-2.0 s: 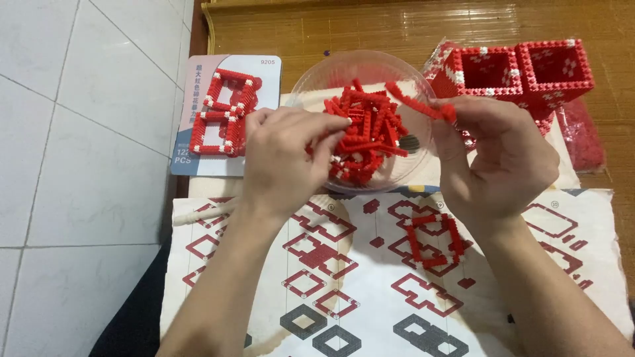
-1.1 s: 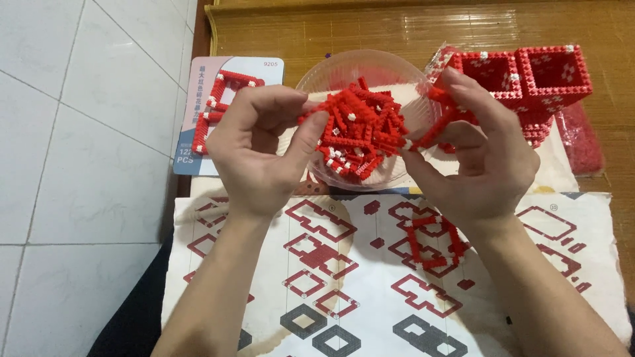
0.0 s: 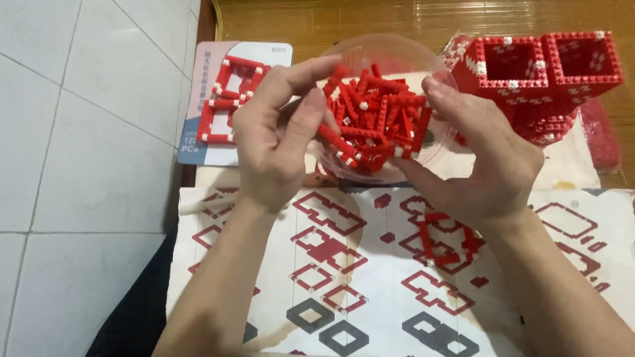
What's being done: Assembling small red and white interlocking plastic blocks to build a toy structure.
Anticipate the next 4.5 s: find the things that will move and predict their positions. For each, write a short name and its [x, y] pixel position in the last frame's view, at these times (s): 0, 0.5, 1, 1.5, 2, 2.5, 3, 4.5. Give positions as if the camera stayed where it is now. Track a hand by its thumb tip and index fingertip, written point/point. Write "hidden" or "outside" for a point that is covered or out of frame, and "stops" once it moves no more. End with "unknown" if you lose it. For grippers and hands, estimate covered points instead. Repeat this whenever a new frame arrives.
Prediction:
red and white U-shaped block frame: [417, 127] [410, 153] [505, 126] [448, 196] [427, 242] [425, 223] [435, 238] [447, 251]
short red block strip: hidden [376, 122] [382, 164] [388, 208] [383, 254] [385, 238] hidden hidden
left hand: [318, 96]/[334, 66] [361, 130]/[361, 125] [362, 112]/[360, 114] [393, 220]/[391, 201] [380, 271]/[363, 253] [388, 252]/[355, 239] [420, 231]/[425, 221] [406, 259]/[413, 262]
right hand: [392, 147]/[437, 94] [392, 168]/[420, 116] [471, 149]/[534, 63] [505, 309]/[557, 123] [440, 266]/[454, 200] [436, 222]/[421, 213] [448, 237]/[434, 225] [493, 282]/[482, 284]

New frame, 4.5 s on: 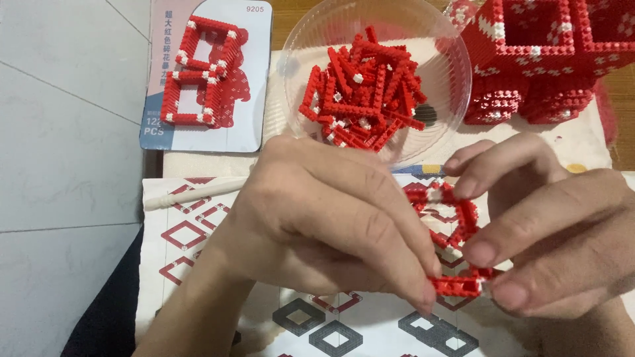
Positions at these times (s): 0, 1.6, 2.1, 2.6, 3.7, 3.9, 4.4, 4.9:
red and white U-shaped block frame: [468, 266] hidden [433, 267] [433, 281] [471, 241] [474, 220] [475, 232] [485, 232]
left hand: [424, 290]/[431, 289] [399, 224]/[396, 207] [395, 230]/[394, 213] [406, 240]/[407, 222] [395, 225]/[393, 199] [387, 217]/[389, 186] [378, 209]/[386, 167] [368, 207]/[381, 149]

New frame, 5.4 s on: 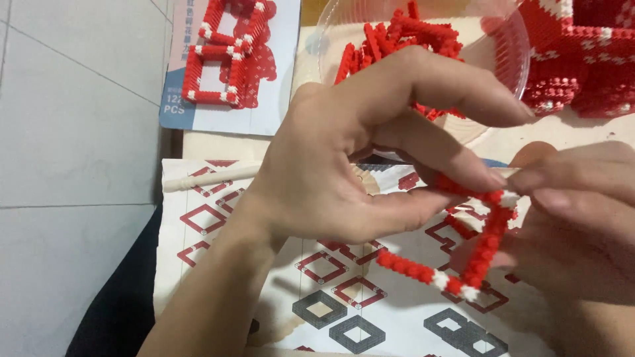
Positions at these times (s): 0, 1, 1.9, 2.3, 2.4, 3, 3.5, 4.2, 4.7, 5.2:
red and white U-shaped block frame: [483, 248] [494, 221] [583, 125] [571, 115] [567, 114] [545, 131] [541, 135] [532, 140] stops
left hand: [438, 204]/[494, 110] [454, 198]/[468, 116] [380, 81]/[400, 74] [376, 73]/[384, 99] [396, 73]/[401, 93] [397, 63]/[408, 80] [415, 71]/[406, 77] [398, 49]/[410, 64] [391, 81]/[399, 100] [383, 81]/[396, 103]
right hand: [469, 259]/[554, 196] [500, 237]/[489, 198] outside/[583, 98] [626, 60]/[591, 69] [622, 62]/[586, 73] [593, 75]/[573, 75] [591, 74]/[552, 76] [568, 81]/[542, 87] [564, 85]/[541, 89] [561, 87]/[540, 90]

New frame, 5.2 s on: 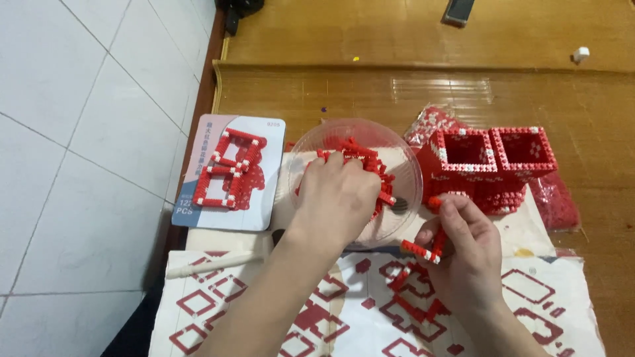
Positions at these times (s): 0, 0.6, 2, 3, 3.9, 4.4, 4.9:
red and white U-shaped block frame: [435, 240] [436, 243] [423, 261] [427, 259] [384, 215] [388, 209] [392, 199]
tiny white block: hidden hidden [421, 240] [419, 239] [363, 190] [368, 185] [377, 168]
left hand: [339, 194]/[350, 209] [356, 193]/[365, 207] [412, 240]/[425, 235] [403, 236]/[420, 237] [355, 201]/[361, 184] [363, 192]/[368, 179] [368, 179]/[373, 176]
right hand: [444, 206]/[435, 206] [444, 206]/[433, 208] [430, 244]/[429, 229] [421, 241]/[426, 229] [383, 196]/[368, 177] [383, 188]/[372, 176] [381, 178]/[373, 164]

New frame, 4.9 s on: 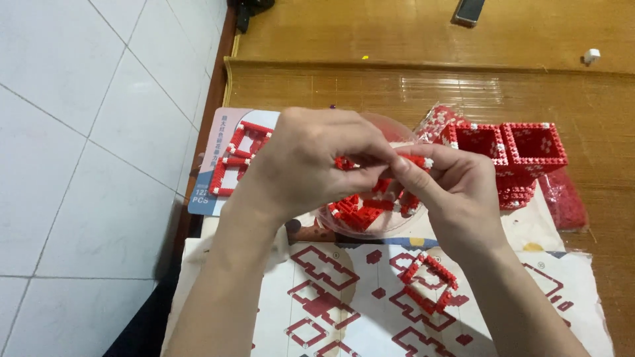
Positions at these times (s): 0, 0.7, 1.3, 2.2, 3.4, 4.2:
red and white U-shaped block frame: [407, 186] [464, 180] [468, 170] [455, 165] [450, 183] [480, 175]
tiny white block: [394, 155] [438, 136] [470, 122] [467, 120] [445, 140] [473, 134]
left hand: [386, 165]/[391, 162] [381, 166]/[390, 172] [371, 204]/[372, 201] [355, 134]/[370, 134] [367, 188]/[376, 191] [349, 207]/[369, 210]
right hand: [397, 165]/[388, 152] [459, 130]/[448, 140] [479, 119]/[457, 132] [471, 123]/[458, 126] [458, 145]/[431, 141] [513, 120]/[457, 137]

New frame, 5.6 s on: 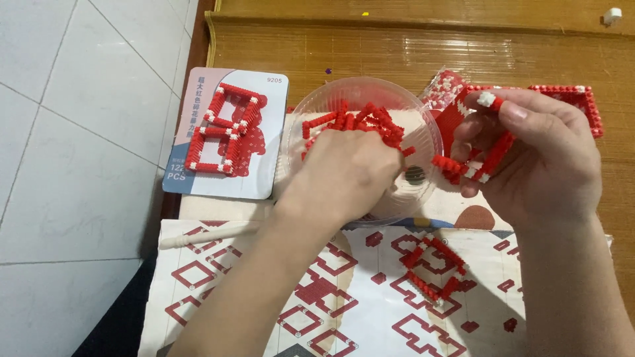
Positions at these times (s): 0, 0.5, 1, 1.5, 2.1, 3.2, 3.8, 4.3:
red and white U-shaped block frame: [492, 154] [496, 153] [495, 152] [494, 154] [494, 155] [482, 154] [479, 167] [476, 174]
tiny white block: [486, 99] [489, 98] [488, 97] [489, 98] [488, 98] [471, 103] [468, 132] [456, 151]
tiny red block: hidden hidden hidden hidden hidden hidden [458, 136] [456, 151]
left hand: [364, 169]/[372, 179] [358, 185]/[379, 186] [310, 152]/[346, 141] [362, 188]/[373, 186] [356, 171]/[377, 176] [355, 172]/[354, 180] [452, 144]/[457, 132] [452, 154]/[451, 154]
right hand: [509, 111]/[478, 104] [510, 110]/[482, 100] [506, 115]/[480, 102] [503, 112]/[482, 110] [505, 112]/[483, 106] [485, 114]/[468, 110] [473, 140]/[461, 127] [456, 161]/[453, 146]

